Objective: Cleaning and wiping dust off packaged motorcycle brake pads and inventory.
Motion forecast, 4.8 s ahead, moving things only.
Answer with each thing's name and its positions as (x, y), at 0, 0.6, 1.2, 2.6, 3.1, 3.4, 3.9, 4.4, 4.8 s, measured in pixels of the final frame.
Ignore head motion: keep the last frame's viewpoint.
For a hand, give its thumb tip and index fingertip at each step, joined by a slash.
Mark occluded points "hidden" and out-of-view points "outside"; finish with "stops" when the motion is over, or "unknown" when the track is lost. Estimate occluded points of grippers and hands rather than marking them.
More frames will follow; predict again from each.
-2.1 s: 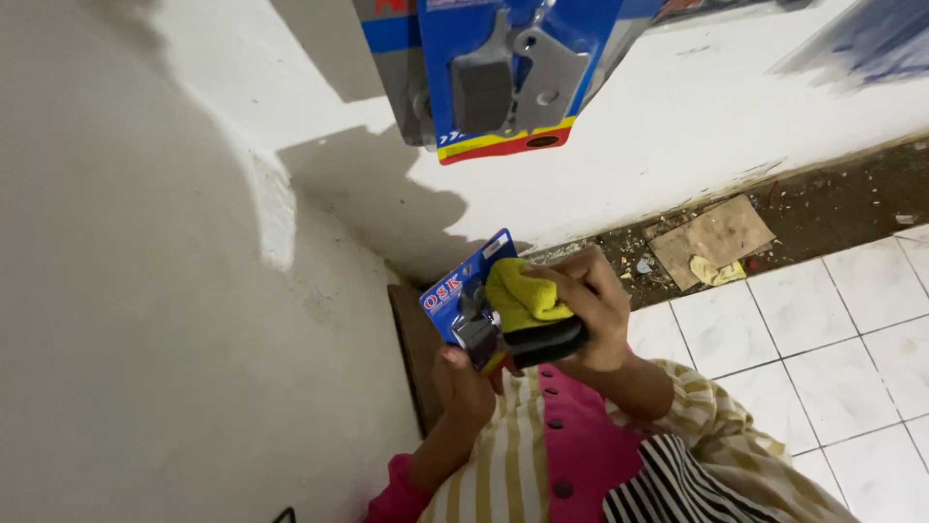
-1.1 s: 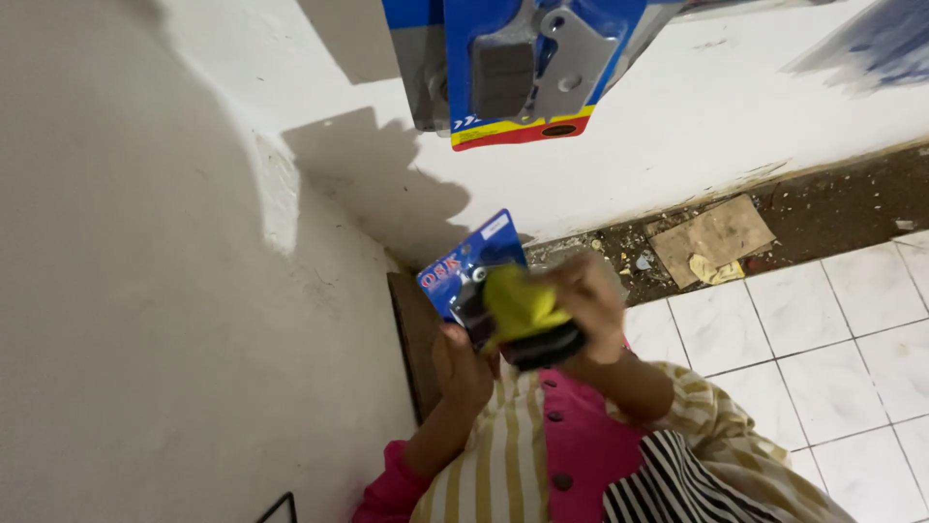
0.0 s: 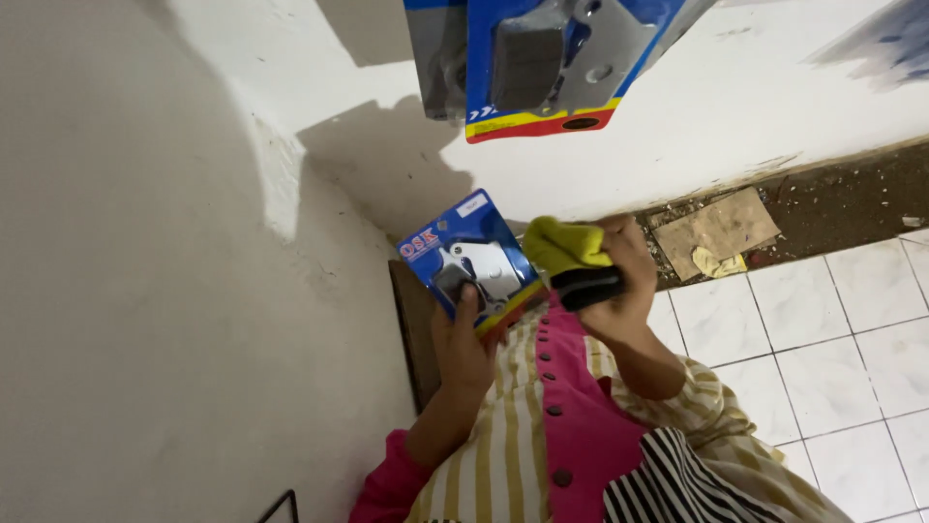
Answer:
blue OSK brake pad pack: (470, 264) (433, 285) (468, 288) (542, 252) (617, 218) (654, 195) (728, 191) (738, 215) (794, 218)
yellow and black cleaning cloth: (572, 261) (511, 344) (558, 279) (570, 318) (612, 299) (627, 280) (648, 265) (664, 277) (704, 284)
left hand: (465, 288)/(470, 290) (450, 297)/(442, 289) (478, 314)/(471, 299) (444, 289)/(448, 255) unknown
right hand: (551, 262)/(565, 239) (514, 334)/(515, 307) (545, 281)/(555, 248) (563, 279)/(549, 282) (630, 255)/(609, 247) (659, 237)/(635, 249) (715, 239)/(704, 212) (736, 260)/(726, 243) (787, 264)/(777, 244)

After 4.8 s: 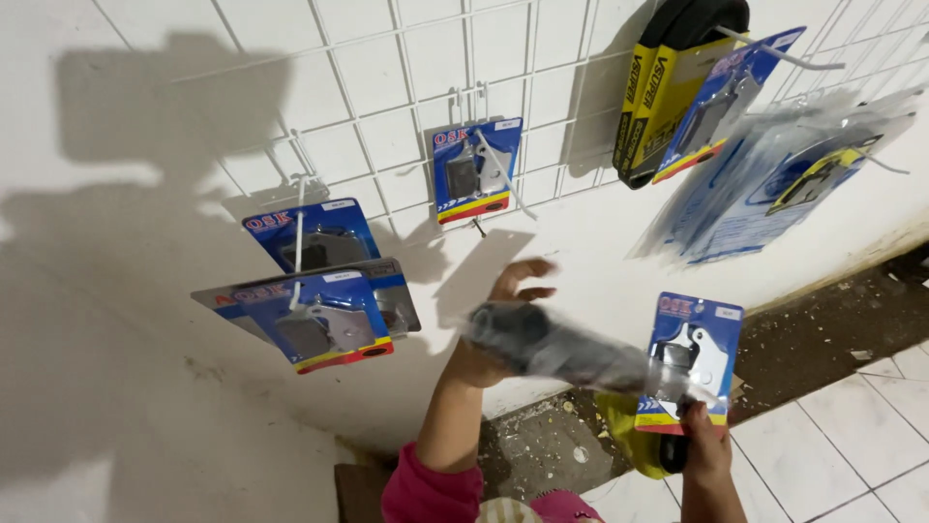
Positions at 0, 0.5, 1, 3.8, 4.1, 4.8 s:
blue OSK brake pad pack: (690, 365) (741, 380) (741, 382) (506, 199) stops
yellow and black cleaning cloth: (640, 440) (680, 445) (683, 446) (508, 314) (556, 441) (654, 444)
clear CKD bag of black parts: (563, 352) (512, 249) (502, 236) hidden (470, 462) (388, 464)
blue OSK brake pad pack: (476, 171) (476, 171) (492, 173) hidden (483, 407) (621, 378)
left hand: (540, 359)/(543, 299) (495, 271)/(464, 229) (493, 253)/(476, 232) unknown
right hand: (700, 411)/(694, 388) (751, 427)/(735, 404) (753, 425)/(731, 407) (501, 266)/(490, 280) (521, 429)/(489, 407) (647, 383)/(636, 396)

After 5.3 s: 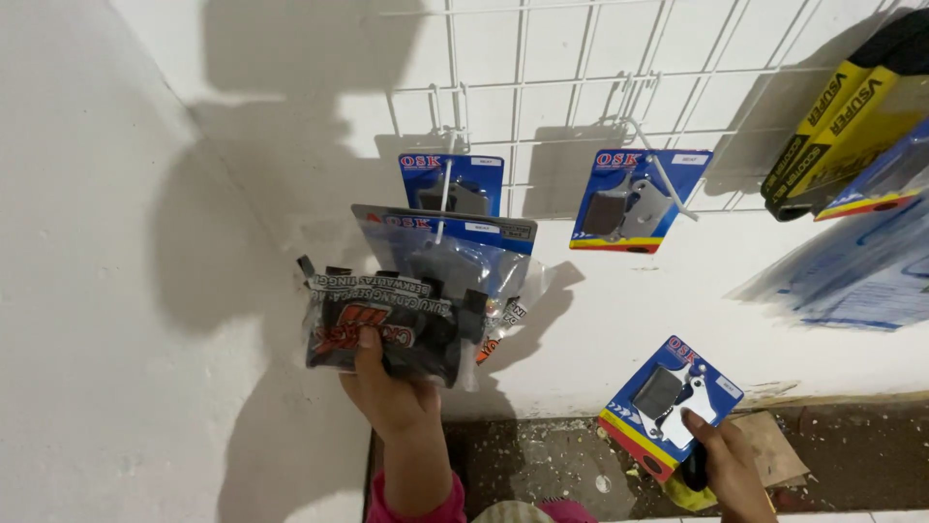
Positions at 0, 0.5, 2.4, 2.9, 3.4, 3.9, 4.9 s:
yellow and black cleaning cloth: (688, 482) (685, 480) (470, 500) outside (501, 522) (533, 495) outside
clear CKD bag of black parts: (399, 320) (406, 318) (468, 306) stops
blue OSK brake pad pack: (669, 408) (663, 404) (484, 449) (487, 455) (512, 453) (502, 478) (494, 453)
left hand: (369, 337)/(352, 312) (376, 337)/(362, 311) (440, 470)/(488, 466) outside/(468, 473) (471, 476)/(484, 463) outside/(477, 459) (438, 479)/(492, 460)
right hand: (696, 417)/(681, 434) (688, 412)/(673, 423) (451, 487)/(475, 466) outside/(481, 497) outside/(515, 501) (511, 519)/(539, 469) outside/(508, 502)

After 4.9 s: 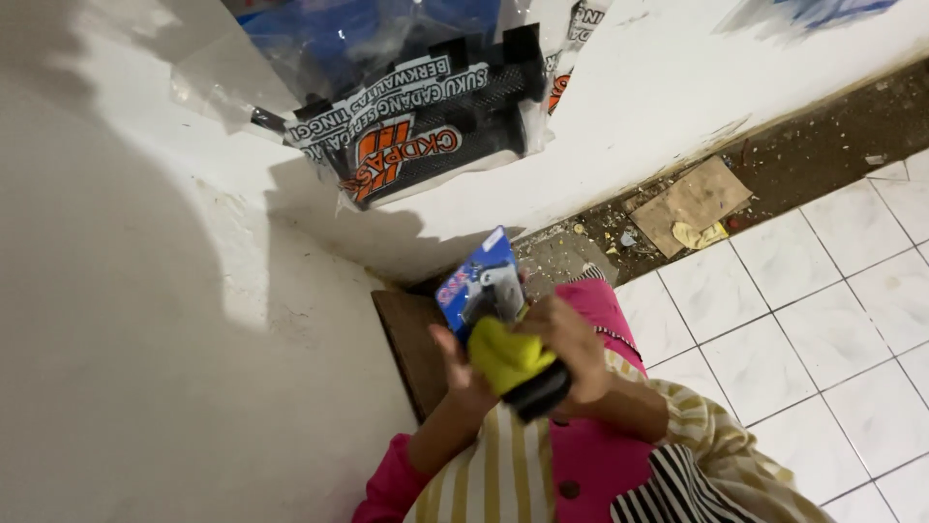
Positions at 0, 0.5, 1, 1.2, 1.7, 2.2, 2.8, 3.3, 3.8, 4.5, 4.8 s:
yellow and black cleaning cloth: (517, 368) (517, 356) (516, 383) (524, 363) (528, 338) (526, 368) (539, 314) (541, 318) (527, 369) (532, 339) (538, 321)
blue OSK brake pad pack: (485, 295) (491, 286) (485, 299) (503, 296) (490, 317) (475, 309) (473, 307) (478, 308) (467, 297) (486, 307) (496, 317)
left hand: (439, 338)/(484, 302) (522, 357)/(483, 308) (530, 371)/(499, 312) (536, 382)/(507, 319) (427, 322)/(509, 289) (420, 332)/(478, 282) (423, 328)/(477, 273) (424, 313)/(488, 275) (410, 295)/(457, 265) (434, 317)/(509, 280) (487, 340)/(501, 313)
right hand: (529, 386)/(522, 329) (522, 383)/(515, 330) (512, 388)/(503, 339) (529, 376)/(512, 323) (541, 366)/(526, 305) (534, 389)/(518, 329) (542, 350)/(527, 281) (546, 356)/(535, 293) (539, 384)/(521, 338) (541, 364)/(527, 309) (527, 341)/(527, 293)

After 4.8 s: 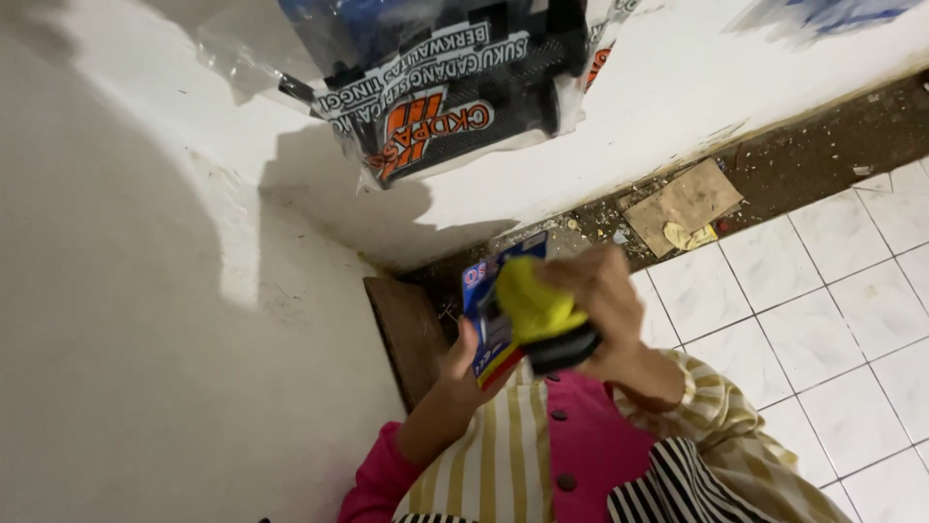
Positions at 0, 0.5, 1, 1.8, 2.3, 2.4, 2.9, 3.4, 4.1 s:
yellow and black cleaning cloth: (543, 314) (523, 354) (538, 325) (534, 341) (524, 361) (531, 353) (579, 281) (522, 359) (535, 321)
blue OSK brake pad pack: (498, 308) (505, 291) (511, 298) (503, 295) (512, 291) (517, 290) (498, 327) (487, 294) (487, 316)
left hand: (487, 331)/(503, 304) (468, 315)/(494, 302) (474, 323)/(499, 310) (468, 335)/(505, 271) (481, 327)/(508, 291) (476, 324)/(506, 298) (491, 357)/(478, 337) (488, 342)/(476, 308) (470, 327)/(501, 286)
right hand: (531, 333)/(533, 285) (532, 370)/(512, 319) (537, 346)/(524, 294) (540, 361)/(523, 305) (541, 369)/(528, 326) (540, 367)/(528, 313) (565, 312)/(576, 252) (543, 379)/(522, 329) (529, 353)/(530, 300)

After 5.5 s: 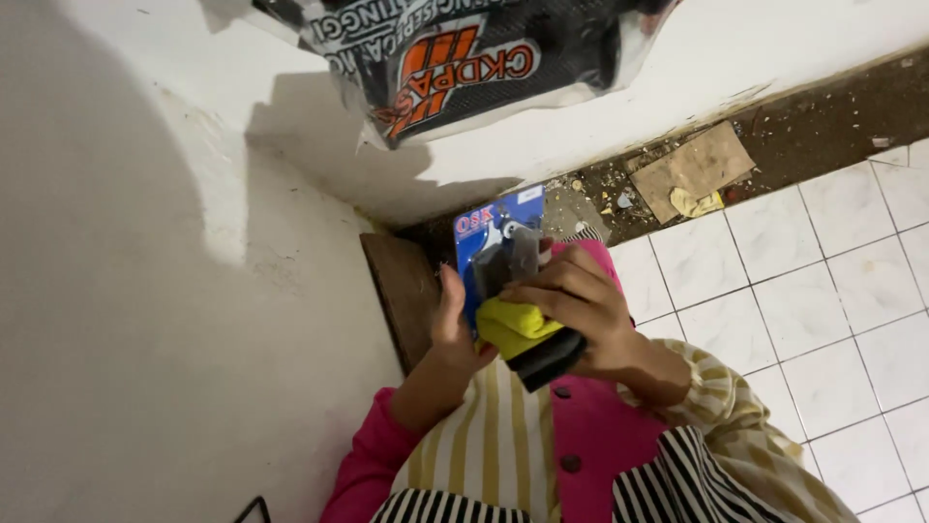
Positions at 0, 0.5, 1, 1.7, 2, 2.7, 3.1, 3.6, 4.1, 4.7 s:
yellow and black cleaning cloth: (527, 340) (515, 324) (518, 340) (507, 353) (506, 341) (553, 272) (580, 265) (625, 219) (529, 205) (507, 272)
blue OSK brake pad pack: (502, 257) (488, 256) (491, 266) (486, 275) (475, 261) (481, 278) (483, 266) (510, 261) (526, 272) (575, 237)
left hand: (444, 275)/(520, 247) (429, 272)/(508, 254) (432, 285)/(501, 243) (423, 279)/(488, 249) (474, 327)/(430, 269) (414, 255)/(476, 238) (413, 242)/(486, 217) (510, 293)/(503, 263) (505, 267)/(519, 276) (509, 284)/(464, 208)
right hand: (524, 344)/(502, 298) (521, 346)/(513, 286) (517, 357)/(521, 305) (501, 367)/(513, 313) (519, 364)/(523, 305) (545, 303)/(558, 253) (575, 286)/(590, 252) (623, 207)/(640, 197) (577, 240)/(581, 214) (587, 243)/(585, 233)

